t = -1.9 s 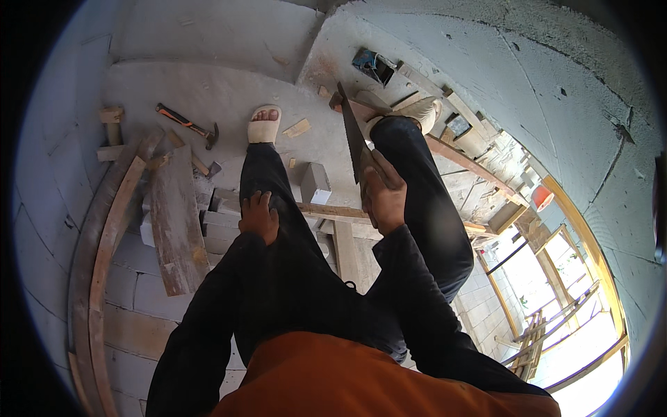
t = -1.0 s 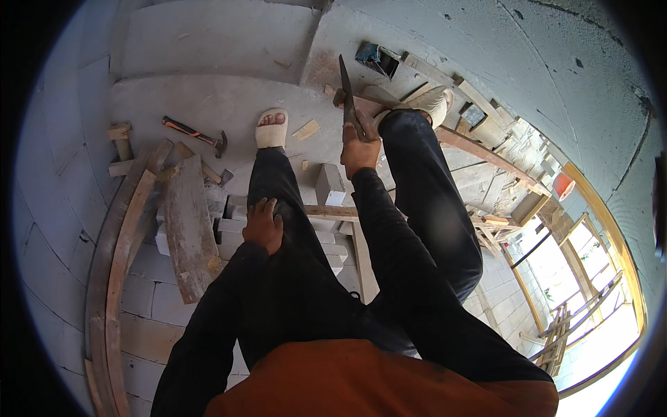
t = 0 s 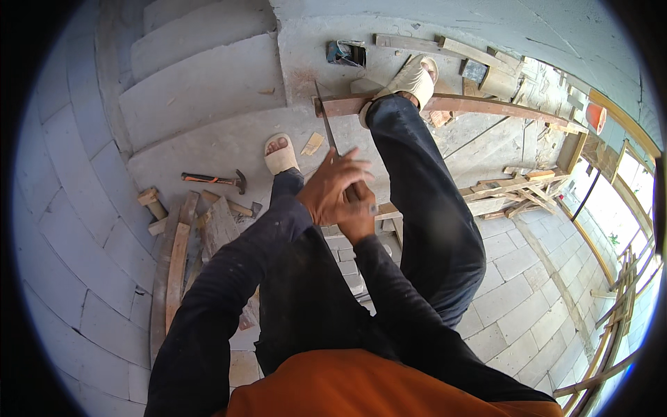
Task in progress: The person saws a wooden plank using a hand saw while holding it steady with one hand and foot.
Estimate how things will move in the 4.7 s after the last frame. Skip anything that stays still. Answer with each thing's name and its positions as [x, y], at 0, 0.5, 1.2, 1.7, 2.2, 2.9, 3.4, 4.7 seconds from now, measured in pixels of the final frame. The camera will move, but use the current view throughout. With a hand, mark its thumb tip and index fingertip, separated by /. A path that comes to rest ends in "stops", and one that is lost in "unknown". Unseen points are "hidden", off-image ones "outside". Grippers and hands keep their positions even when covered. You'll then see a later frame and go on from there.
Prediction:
hand saw with wooden handle: [332, 144] [338, 158] [327, 98] [323, 95] [330, 100] [329, 108] [331, 96] [329, 117]
left hand: [370, 209]/[369, 174] [383, 231]/[379, 210] [364, 113]/[362, 122] [359, 100]/[355, 118] [363, 109]/[357, 104] [363, 111]/[359, 115] [365, 104]/[365, 109] [330, 101]/[331, 115]
right hand: [335, 189]/[341, 174] [344, 215]/[350, 192] [336, 138]/[341, 139] [340, 133]/[342, 113] [344, 134]/[346, 119] [347, 142]/[347, 125] [343, 118]/[348, 117] [318, 137]/[340, 117]

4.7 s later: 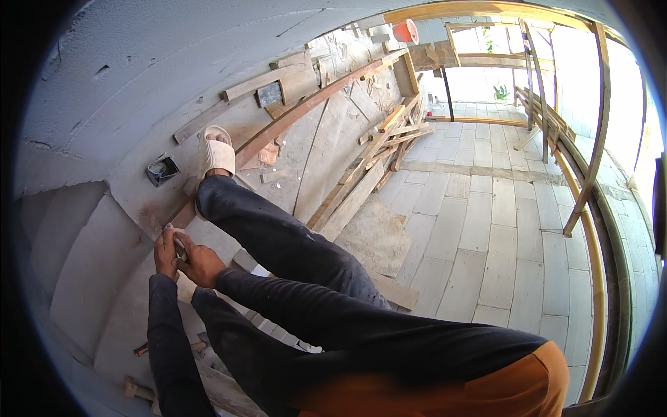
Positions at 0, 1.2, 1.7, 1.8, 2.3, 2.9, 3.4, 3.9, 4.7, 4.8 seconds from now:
right hand: [177, 263]/[180, 234] [165, 261]/[175, 237] [162, 258]/[176, 231] [163, 259]/[176, 235] [165, 257]/[175, 239] [163, 257]/[176, 232] [163, 256]/[177, 234] [163, 260]/[175, 240] [159, 256]/[170, 233] [161, 255]/[172, 232]

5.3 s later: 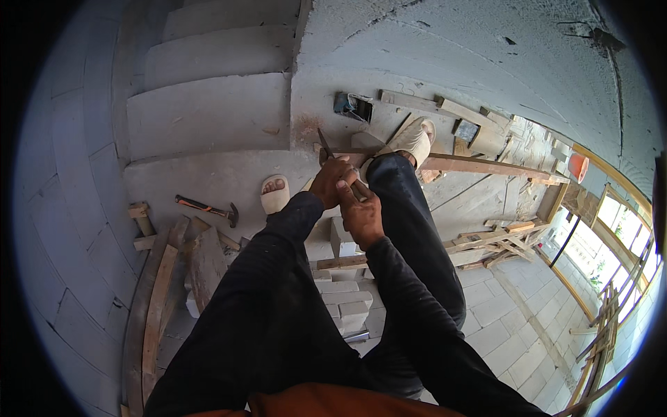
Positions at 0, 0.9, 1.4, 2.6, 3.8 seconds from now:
hand saw with wooden handle: [332, 158] [334, 177] [340, 203] [343, 211] [334, 164]
left hand: [355, 183]/[353, 176] [356, 191]/[353, 194] [361, 225]/[362, 228] [363, 230]/[360, 234] [333, 160]/[335, 160]
right hand: [338, 186]/[338, 189] [346, 211]/[349, 205] [350, 250]/[362, 230] [350, 260]/[361, 238] [325, 182]/[343, 169]

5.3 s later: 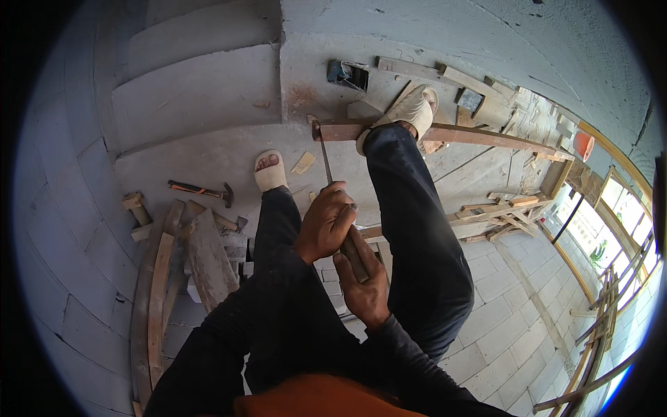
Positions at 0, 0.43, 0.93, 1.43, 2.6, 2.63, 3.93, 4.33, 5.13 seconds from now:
hand saw with wooden handle: [330, 181] [325, 179] [317, 137] [313, 120] [320, 127] stops
left hand: [354, 214]/[354, 213] [345, 189]/[343, 192] [338, 160]/[338, 163] [336, 139]/[334, 140] [335, 152]/[332, 140] [337, 163]/[334, 151] [349, 149]/[343, 151] [349, 147]/[342, 151] [345, 162]/[339, 164]
right hand: [339, 256]/[351, 226] [336, 240]/[343, 211] [329, 203]/[335, 179] [325, 177]/[331, 158] [318, 170]/[325, 151] [318, 178]/[324, 161] [323, 172]/[322, 164] [321, 176]/[325, 161] [319, 187]/[322, 173]

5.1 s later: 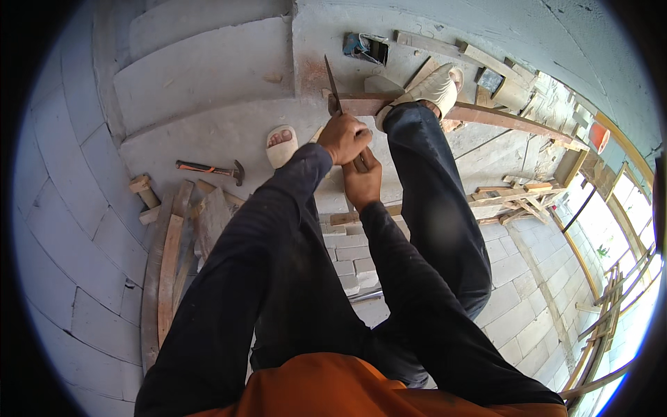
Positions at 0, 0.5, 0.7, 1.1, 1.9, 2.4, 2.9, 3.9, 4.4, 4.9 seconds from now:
hand saw with wooden handle: [340, 109] [336, 107] [342, 105] [345, 126] [345, 136] [336, 103] [341, 149] [342, 100] [334, 100] [334, 108]
left hand: [368, 143]/[361, 145] [290, 175]/[291, 166] [295, 242]/[290, 223] [312, 247]/[304, 229] [308, 242]/[302, 226] [360, 104]/[362, 101] [378, 167]/[377, 177] [364, 121]/[360, 129] [361, 116]/[357, 124] [360, 125]/[356, 132]
right hand: [340, 168]/[343, 153] [339, 140]/[356, 118] [347, 133]/[357, 116] [354, 157]/[363, 139] [360, 157]/[365, 138] [350, 125]/[361, 105] [363, 196]/[377, 169] [348, 147]/[359, 131] [347, 144]/[357, 128] [344, 151]/[354, 137]

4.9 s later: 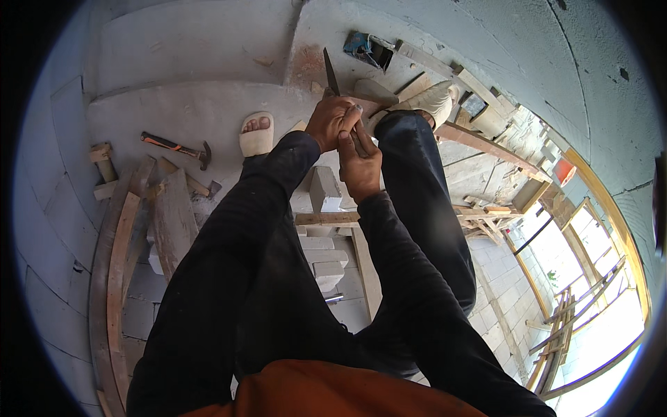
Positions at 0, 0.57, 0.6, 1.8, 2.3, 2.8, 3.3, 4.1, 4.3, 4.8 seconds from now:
hand saw with wooden handle: [337, 96] [340, 114] [342, 132] [340, 136] [346, 127] [345, 109] [336, 93] [347, 133] [356, 147] [349, 122]
left hand: [362, 118]/[353, 126] [365, 139]/[352, 148] [368, 160]/[355, 168] [361, 166]/[353, 170] [362, 154]/[352, 162] [363, 136]/[350, 143] [354, 121]/[340, 125] [369, 163]/[359, 160] [372, 181]/[364, 179] [367, 155]/[367, 153]
right hand: [341, 142]/[350, 130] [349, 169]/[358, 154] [351, 191]/[361, 172] [344, 192]/[356, 172] [344, 181]/[355, 162] [343, 162]/[354, 143] [333, 143]/[346, 127] [338, 180]/[345, 159] [352, 199]/[356, 179] [347, 178]/[349, 159]

